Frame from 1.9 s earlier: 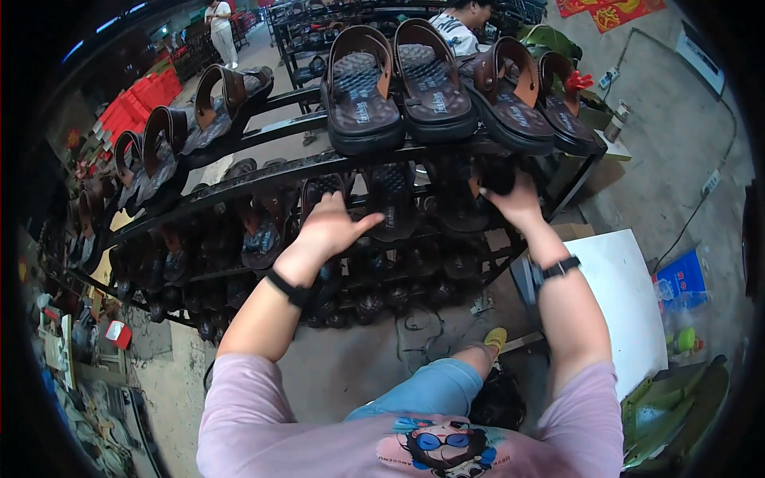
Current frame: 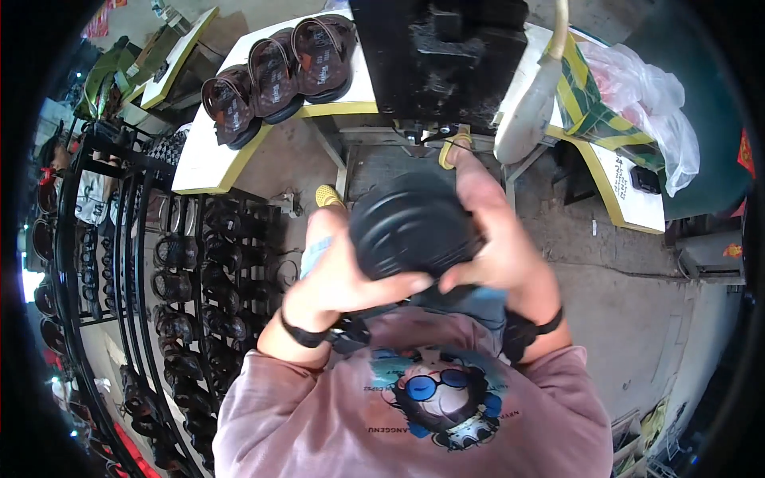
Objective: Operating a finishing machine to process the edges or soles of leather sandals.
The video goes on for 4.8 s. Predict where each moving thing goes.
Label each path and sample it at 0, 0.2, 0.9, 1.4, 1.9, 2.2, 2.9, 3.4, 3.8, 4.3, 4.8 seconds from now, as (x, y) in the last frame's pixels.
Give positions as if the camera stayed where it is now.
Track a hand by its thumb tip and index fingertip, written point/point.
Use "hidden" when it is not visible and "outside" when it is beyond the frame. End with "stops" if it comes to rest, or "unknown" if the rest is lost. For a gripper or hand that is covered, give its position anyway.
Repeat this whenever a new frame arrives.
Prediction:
brown leather sandal: (414, 229) (482, 212) (404, 194) (385, 188) (421, 208) (418, 197) (418, 197) (408, 187) (418, 198) (321, 202) (194, 147)
left hand: (422, 287)/(421, 213) (469, 229)/(464, 191) (303, 211)/(324, 178) (357, 178)/(348, 127) (401, 234)/(384, 181) (416, 224)/(410, 168) (289, 210)/(321, 180) (407, 208)/(393, 171) (405, 204)/(397, 179) (293, 206)/(264, 177) (244, 162)/(235, 134)
right hand: (421, 297)/(428, 221) (470, 322)/(488, 269) (465, 248)/(470, 197) (367, 233)/(373, 190) (424, 195)/(455, 177) (404, 184)/(455, 144) (432, 226)/(437, 193) (369, 230)/(375, 188) (428, 239)/(463, 179) (418, 220)/(435, 173) (403, 211)/(404, 183)

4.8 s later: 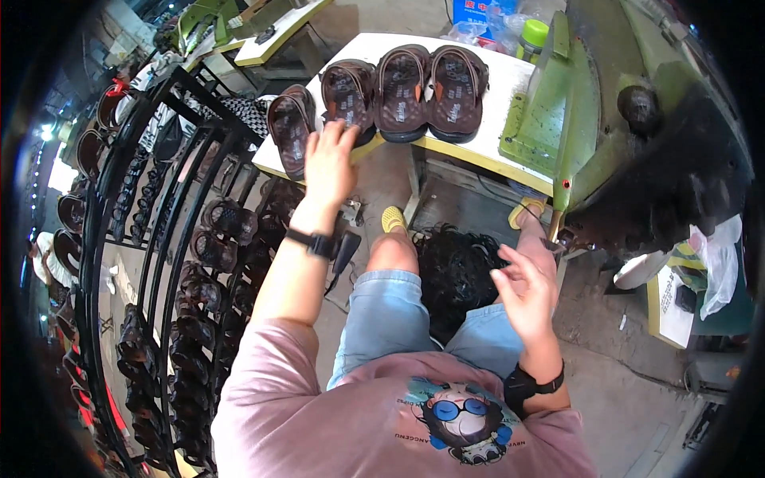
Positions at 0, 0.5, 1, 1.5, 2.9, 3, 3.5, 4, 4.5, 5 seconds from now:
brown leather sandal: (348, 98) (460, 329) (573, 298) (494, 267) (544, 275) (539, 272) (504, 261) (540, 270) (552, 283) (355, 111)
left hand: (342, 165)/(343, 133) (471, 390)/(499, 327) (544, 302)/(551, 277) (388, 250)/(419, 205) (499, 295)/(507, 251) (484, 284)/(497, 242) (382, 187)/(414, 167) (532, 275)/(520, 246) (484, 239)/(492, 221) (352, 142)/(365, 116)
right hand: (493, 275)/(502, 249) (461, 353)/(486, 306) (531, 383)/(523, 344) (535, 333)/(544, 288) (485, 351)/(513, 335) (471, 359)/(480, 321) (505, 297)/(515, 270) (482, 292)/(525, 250) (535, 286)/(578, 248) (528, 280)/(557, 260)

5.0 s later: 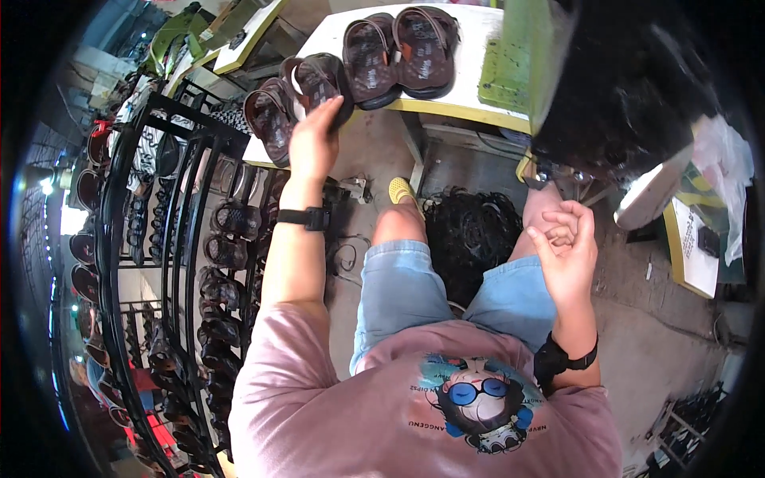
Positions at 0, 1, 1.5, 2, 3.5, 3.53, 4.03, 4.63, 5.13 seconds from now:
brown leather sandal: (371, 61) (565, 250) (544, 233) (469, 212) (527, 227) (520, 225) (520, 217) (509, 229) (524, 228)
left hand: (326, 120)/(333, 93) (558, 270)/(561, 231) (457, 234)/(471, 198) (407, 144)/(374, 79) (405, 219)/(430, 193) (394, 214)/(424, 188) (525, 232)/(504, 192) (519, 228)/(510, 199) (499, 236)/(497, 200)
right hand: (531, 231)/(560, 207) (536, 328)/(578, 301) (605, 289)/(607, 238) (474, 260)/(486, 220) (540, 267)/(553, 230) (533, 263)/(545, 229) (466, 243)/(476, 205) (456, 270)/(496, 220) (540, 259)/(560, 201)

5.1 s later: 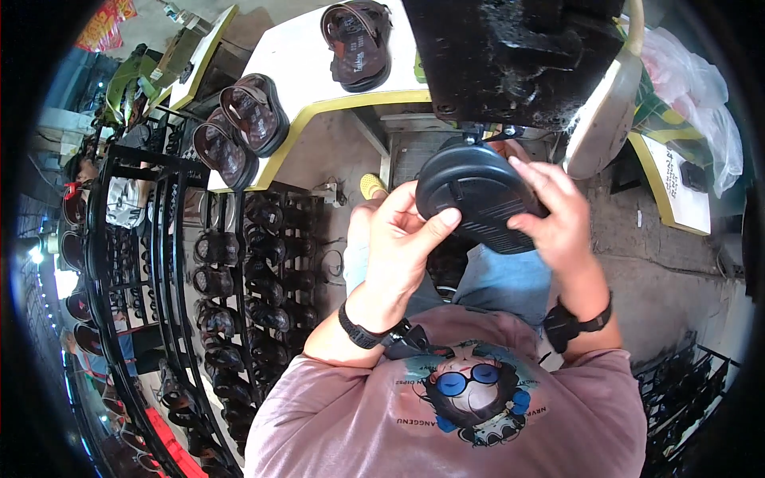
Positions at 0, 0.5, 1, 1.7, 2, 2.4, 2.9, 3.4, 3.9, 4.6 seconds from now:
brown leather sandal: (478, 201) (322, 187) (296, 73) stops
brown leather sandal: (357, 44) (357, 44) (357, 44) (491, 234) (542, 212) (474, 202) (435, 200) (464, 214) (479, 196) (431, 193)
left hand: (451, 214)/(443, 178) (323, 220)/(262, 168) (359, 94)/(363, 75) (496, 265)/(499, 207) (517, 225)/(513, 193) (371, 223)/(387, 181) (400, 227)/(380, 150) (448, 259)/(430, 203) (453, 230)/(447, 176) (273, 164)/(300, 135)
right hand: (503, 230)/(516, 164) (454, 230)/(475, 168) (464, 216)/(464, 188) (501, 283)/(534, 190) (499, 328)/(495, 298) (557, 264)/(549, 209) (450, 245)/(453, 193) (490, 218)/(501, 182) (476, 226)/(515, 221) (446, 231)/(447, 200)

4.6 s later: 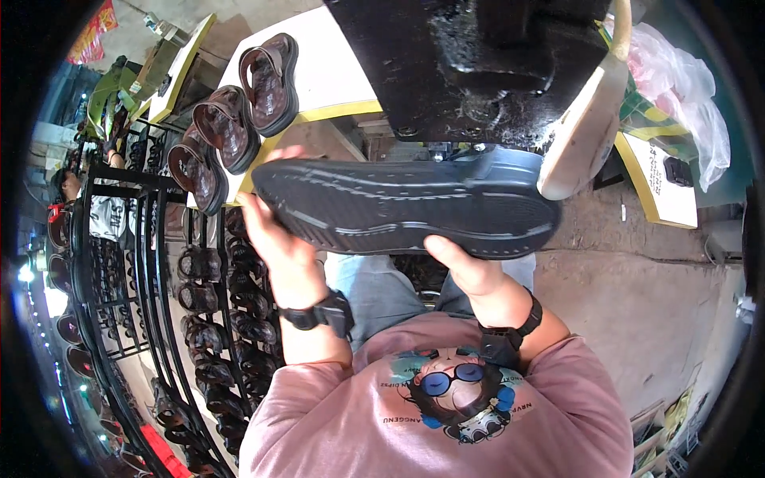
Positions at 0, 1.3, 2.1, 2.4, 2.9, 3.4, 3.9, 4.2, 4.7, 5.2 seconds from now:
brown leather sandal: (196, 173) (196, 173) (200, 154) (170, 289) (151, 331) (145, 336) stops
brown leather sandal: (227, 129) (227, 129) (244, 120) (182, 252) (141, 296) stops
brown leather sandal: (270, 84) (270, 84) (291, 78) (221, 193) (149, 246) (139, 258) stops
brown leather sandal: (406, 206) (286, 171) (332, 33) (229, 131) (136, 211) (138, 217) stops
brown leather sandal: hidden hidden hidden hidden hidden (211, 354) (243, 336) (238, 341) (217, 142) (325, 264)
brown leather sandal: hidden hidden hidden hidden hidden hidden (254, 308) (256, 320) (260, 108) (257, 105)
brown leather sandal: hidden hidden hidden hidden hidden hidden (243, 265) (292, 268) (302, 67) (297, 65)
brown leather sandal: hidden hidden hidden hidden hidden hidden (239, 230) (319, 223) (356, 42) (348, 52)
left hand: (246, 184)/(273, 151) (318, 188)/(279, 140) (232, 131)/(230, 129) (198, 273)/(175, 267) (153, 294)/(145, 305) (220, 333)/(218, 337) (249, 320)/(249, 321) (265, 336)/(253, 327) (254, 121)/(240, 119) (348, 304)/(335, 272)
right hand: (423, 244)/(423, 212) (420, 213)/(457, 188) (300, 58)/(314, 46) (247, 165)/(236, 150) (152, 229)/(138, 209) (213, 285)/(198, 266) (234, 256)/(251, 242) (307, 259)/(312, 244) (330, 70)/(339, 41) (376, 292)/(375, 229)

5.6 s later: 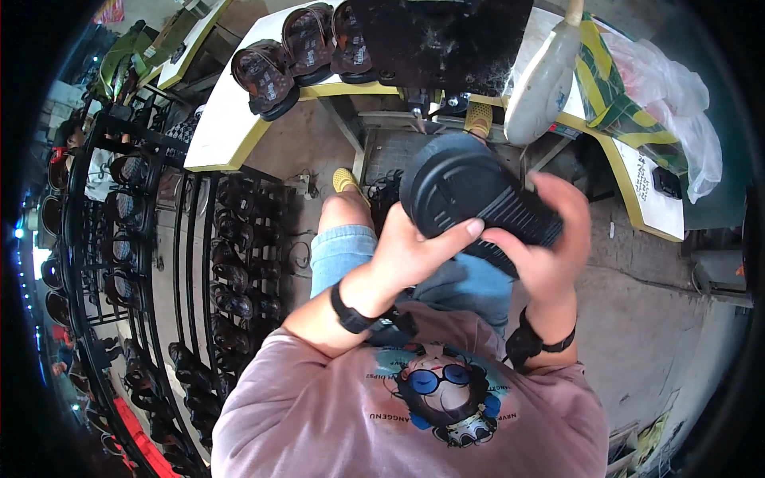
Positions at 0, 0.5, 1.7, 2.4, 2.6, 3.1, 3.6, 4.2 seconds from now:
brown leather sandal: (478, 206) (480, 188) (430, 192) (444, 161) (422, 155) (359, 164) (405, 174) (448, 180)
left hand: (473, 226)/(470, 185) (406, 206)/(413, 163) (409, 214)/(391, 157) (433, 181)/(429, 150) (409, 170)/(413, 143) (282, 134)/(268, 119) (394, 177)/(383, 146) (412, 206)/(409, 176)
right hand: (483, 247)/(526, 208) (565, 238)/(549, 188) (425, 185)/(455, 159) (400, 161)/(419, 131) (359, 178)/(368, 143) (404, 192)/(410, 151) (385, 212)/(389, 165) (475, 207)/(491, 157)

